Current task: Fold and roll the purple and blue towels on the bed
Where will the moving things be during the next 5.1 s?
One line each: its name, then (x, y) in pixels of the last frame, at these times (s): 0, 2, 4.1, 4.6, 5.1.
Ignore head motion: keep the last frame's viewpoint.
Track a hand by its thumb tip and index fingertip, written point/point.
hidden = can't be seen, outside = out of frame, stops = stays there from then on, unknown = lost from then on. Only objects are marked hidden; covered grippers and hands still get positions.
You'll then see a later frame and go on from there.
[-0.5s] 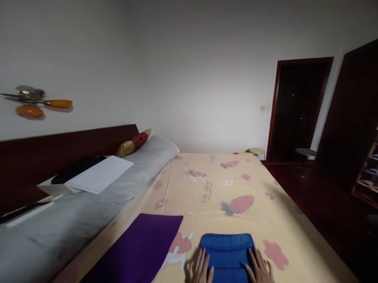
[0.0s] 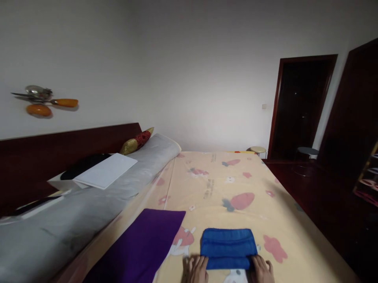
small blue towel: (229, 248) (230, 258) (227, 258) (228, 261) (228, 261)

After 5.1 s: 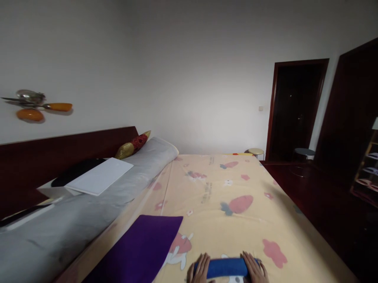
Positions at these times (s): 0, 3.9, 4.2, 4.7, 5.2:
small blue towel: (227, 267) (329, 272) stops
purple towel: (139, 249) (115, 254) (155, 241) (247, 275) outside
left hand: (210, 280)/(209, 256) (117, 259)/(122, 248) (151, 232)/(150, 227) (224, 258)/(222, 255) (226, 260)/(225, 265)
right hand: (246, 275)/(241, 256) (343, 279)/(351, 267) (311, 262)/(310, 251) outside/(237, 273) outside/(240, 282)

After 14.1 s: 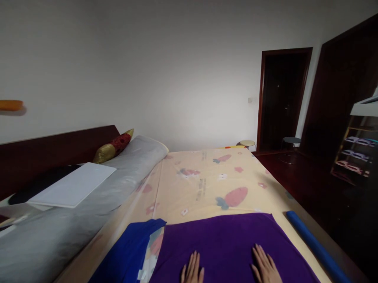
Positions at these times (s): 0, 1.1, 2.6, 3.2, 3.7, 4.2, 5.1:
left hand: (200, 271)/(201, 255) (173, 243)/(170, 233) (201, 232)/(199, 222) (184, 230)/(182, 221) (193, 230)/(191, 220) (174, 232)/(169, 226) unknown
right hand: (253, 267)/(251, 249) (272, 214)/(271, 213) (242, 229)/(241, 219) (257, 222)/(258, 212) (247, 225)/(246, 214) (268, 221)/(269, 213) (300, 279)/(290, 258)

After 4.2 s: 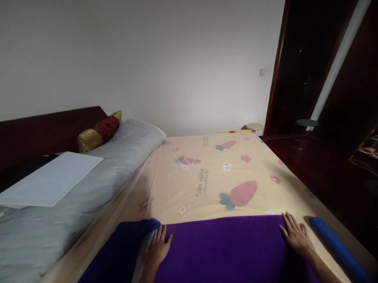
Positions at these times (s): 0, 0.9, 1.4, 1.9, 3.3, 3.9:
right hand: (283, 226)/(283, 214) outside/(313, 278) outside/(264, 274) outside/(316, 279) (299, 281)/(297, 259) (280, 232)/(281, 218)

